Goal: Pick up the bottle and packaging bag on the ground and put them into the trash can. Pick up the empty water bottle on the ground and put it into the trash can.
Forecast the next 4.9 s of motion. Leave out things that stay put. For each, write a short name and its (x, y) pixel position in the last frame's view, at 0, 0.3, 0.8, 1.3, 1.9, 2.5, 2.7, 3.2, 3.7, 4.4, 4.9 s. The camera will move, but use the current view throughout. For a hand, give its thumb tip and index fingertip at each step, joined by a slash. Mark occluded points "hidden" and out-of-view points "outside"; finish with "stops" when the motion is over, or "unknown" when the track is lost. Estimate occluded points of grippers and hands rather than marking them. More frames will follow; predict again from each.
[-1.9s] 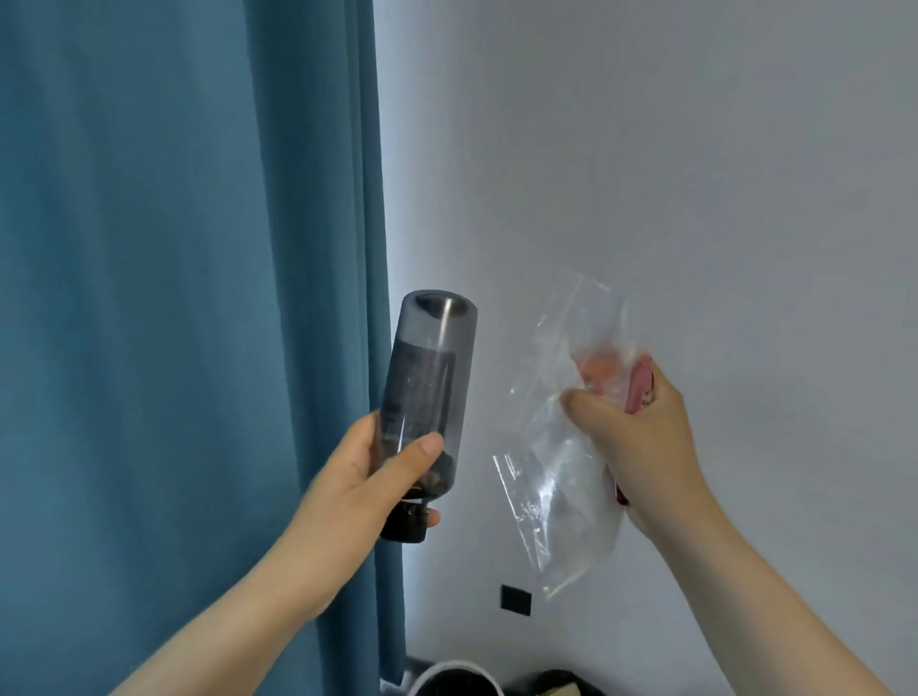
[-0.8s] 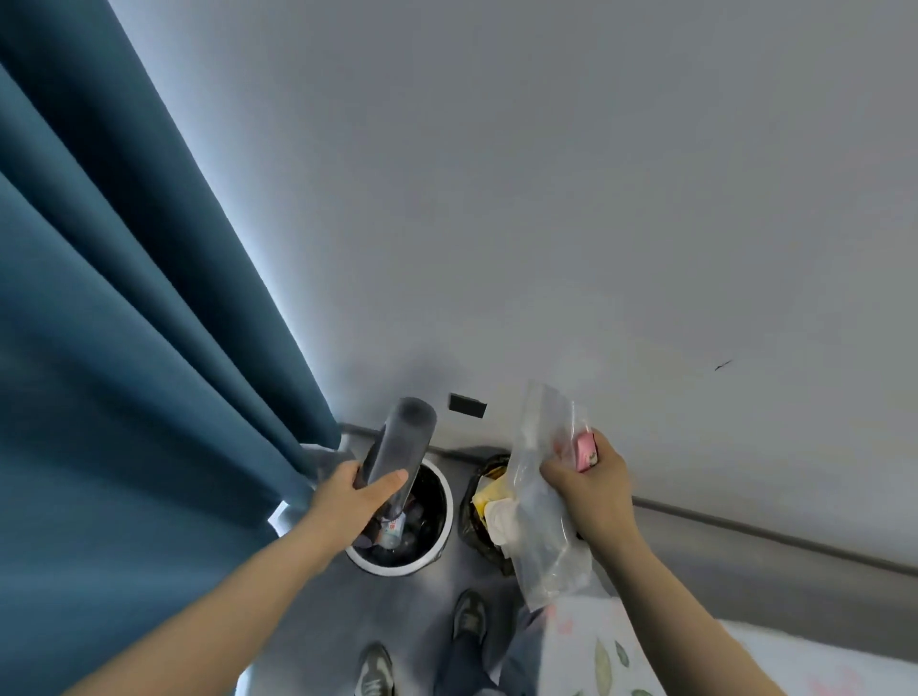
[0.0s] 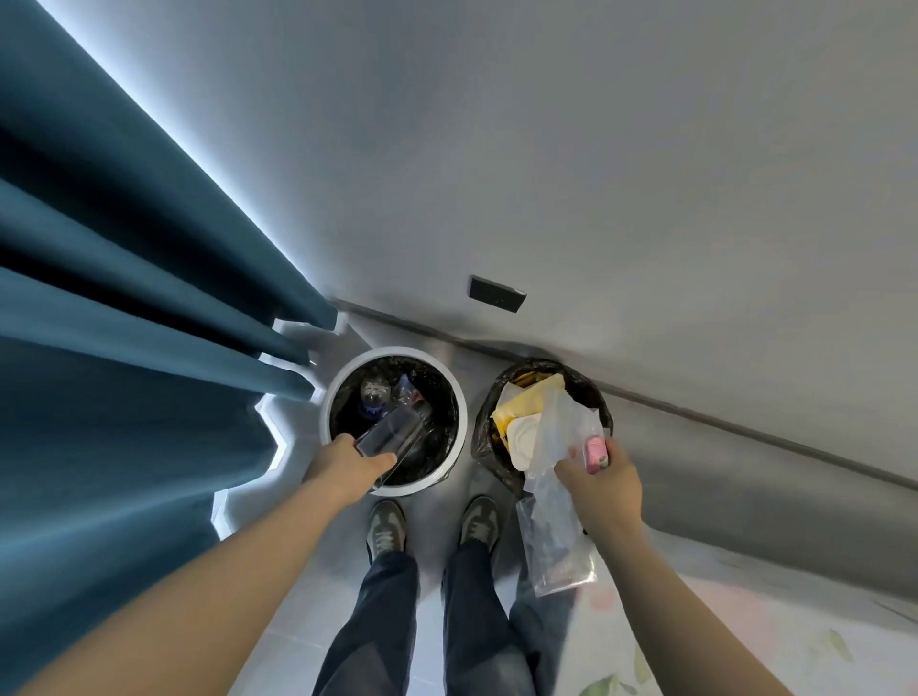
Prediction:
dark translucent bottle: (389, 436) (394, 429) (404, 420) (414, 419) stops
clear plastic packaging bag: (561, 488) (541, 472) (546, 459) (554, 436) (539, 426) (548, 417) (553, 421) (545, 409) (549, 427) stops
left hand: (393, 452)/(362, 456) (401, 440)/(375, 440) (412, 429)/(388, 428) (472, 432)/(467, 423) (479, 429)/(475, 422) (483, 425)/(480, 414) (484, 423)/(481, 412) (471, 415)/(469, 405) (445, 403)/(442, 391) (176, 501)/(179, 446) unknown
right hand: (564, 461)/(578, 457) (544, 451)/(556, 447) (546, 439)/(559, 433) (547, 418)/(567, 407) (523, 417)/(562, 407) (539, 411)/(561, 391) (522, 428)/(545, 404) (536, 401)/(548, 385) (525, 417)/(529, 395) (441, 509)/(428, 428) unknown

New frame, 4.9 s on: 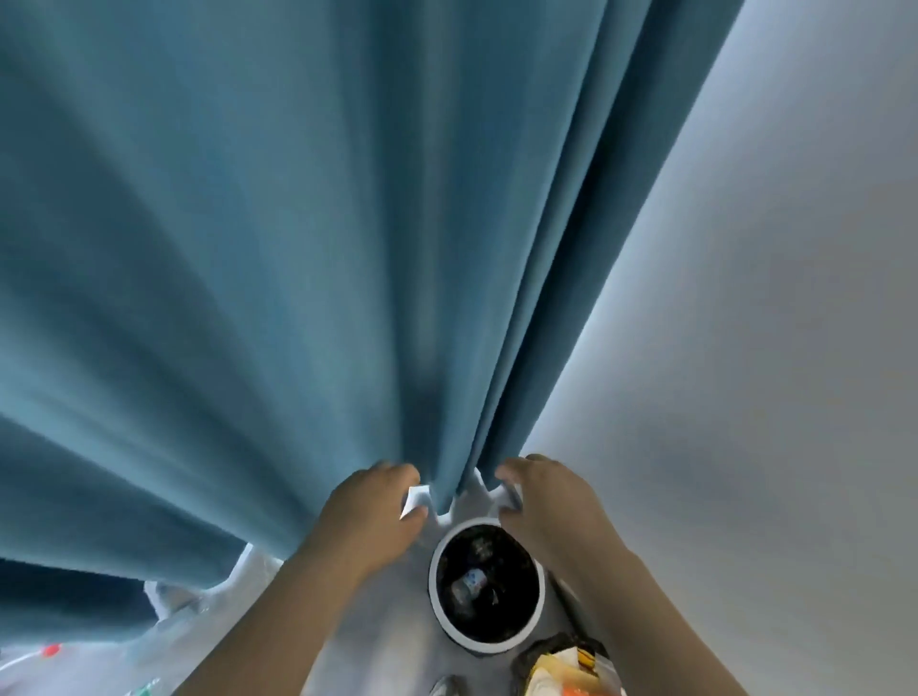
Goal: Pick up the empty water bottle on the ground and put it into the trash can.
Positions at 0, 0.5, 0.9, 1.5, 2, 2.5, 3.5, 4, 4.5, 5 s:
red-label water bottle: hidden outside outside outside outside outside outside (1, 681) outside outside
left hand: (427, 491)/(420, 470) outside outside outside outside outside outside outside outside outside
right hand: (505, 494)/(490, 466) (55, 609)/(44, 586) outside outside outside outside (1, 694)/outside outside outside outside

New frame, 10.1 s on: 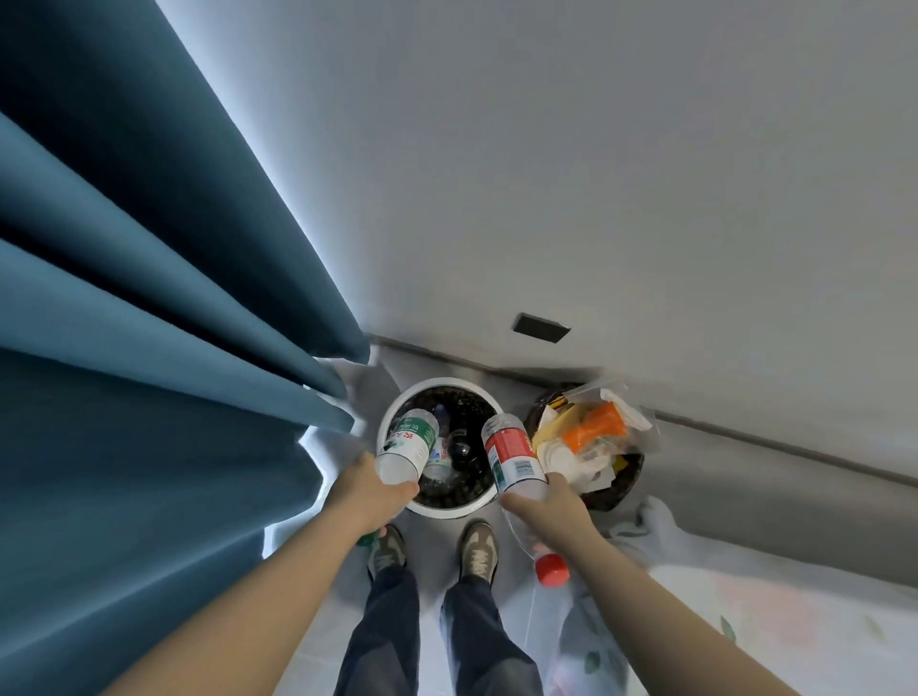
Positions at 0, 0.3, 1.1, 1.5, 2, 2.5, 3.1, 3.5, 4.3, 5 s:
red-label water bottle: (519, 478) (501, 475) (459, 447) (439, 448) (439, 448) (439, 448) (439, 448) (439, 448) hidden hidden
left hand: (412, 480)/(379, 470) (413, 480)/(385, 465) (407, 474)/(393, 465) (393, 477)/(383, 469) (366, 489)/(358, 472) (291, 582)/(283, 532) outside outside unknown
right hand: (499, 493)/(534, 482) (479, 483)/(509, 474) (441, 455)/(467, 443) (442, 463)/(461, 442) (453, 485)/(453, 459) (405, 535)/(396, 489) (305, 695)/(209, 650) outside unknown

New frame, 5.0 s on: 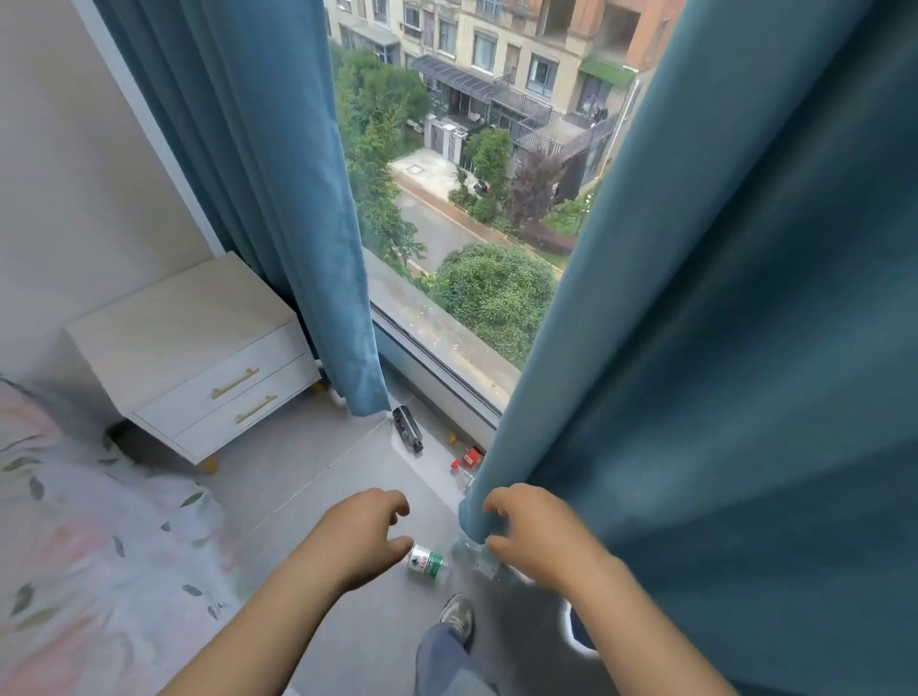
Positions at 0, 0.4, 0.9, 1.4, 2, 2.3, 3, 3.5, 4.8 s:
dark translucent bottle: (407, 429) (407, 429) (407, 429) (407, 429) (407, 429) (407, 429) (406, 426) (391, 442) (370, 360)
red-label water bottle: (465, 475) (465, 475) (465, 475) (465, 475) (465, 475) (465, 475) (468, 476) (453, 481) (411, 391)
left hand: (413, 528)/(413, 499) (399, 436)/(396, 422) (366, 360)/(371, 353) (370, 360)/(379, 359) (398, 410)/(402, 404) (399, 431)/(403, 425) (402, 433)/(418, 428) (397, 448)/(402, 439) (362, 364)/(378, 347)
right hand: (494, 526)/(483, 497) (460, 421)/(450, 404) (437, 380)/(435, 370) (441, 393)/(448, 390) (435, 447)/(444, 444) (437, 463)/(447, 458) (459, 484)/(471, 472) (442, 483)/(454, 475) (397, 391)/(424, 393)

